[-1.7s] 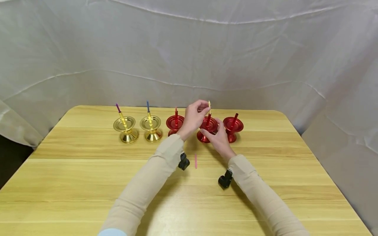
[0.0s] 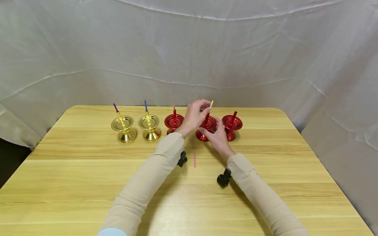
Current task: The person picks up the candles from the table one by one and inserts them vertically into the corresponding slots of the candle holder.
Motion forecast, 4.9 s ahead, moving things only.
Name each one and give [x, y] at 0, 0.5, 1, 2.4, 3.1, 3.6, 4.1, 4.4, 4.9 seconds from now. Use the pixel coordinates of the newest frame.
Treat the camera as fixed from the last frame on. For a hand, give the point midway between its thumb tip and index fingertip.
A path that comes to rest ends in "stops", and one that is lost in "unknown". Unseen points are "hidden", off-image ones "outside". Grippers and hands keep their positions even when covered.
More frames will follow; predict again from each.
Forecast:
pink candle: [195, 160] [195, 160] [195, 160] [195, 160] [195, 160] [196, 156] [195, 154] [200, 146] [210, 138]
left hand: [213, 106] [209, 112] [202, 121] [194, 157] [195, 162] [196, 161] [198, 155] [202, 146] [213, 138]
right hand: [208, 122] [208, 122] [209, 124] [237, 120] [235, 122] stops

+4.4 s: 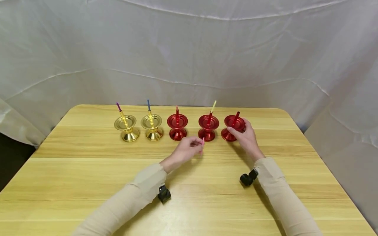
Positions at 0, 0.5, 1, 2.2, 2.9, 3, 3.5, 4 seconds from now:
pink candle: [203, 146] [213, 138] [230, 124] [240, 105] [239, 108] stops
left hand: [205, 146] [216, 138] [232, 123] [242, 104] [241, 108] [241, 109] [242, 109] [239, 118]

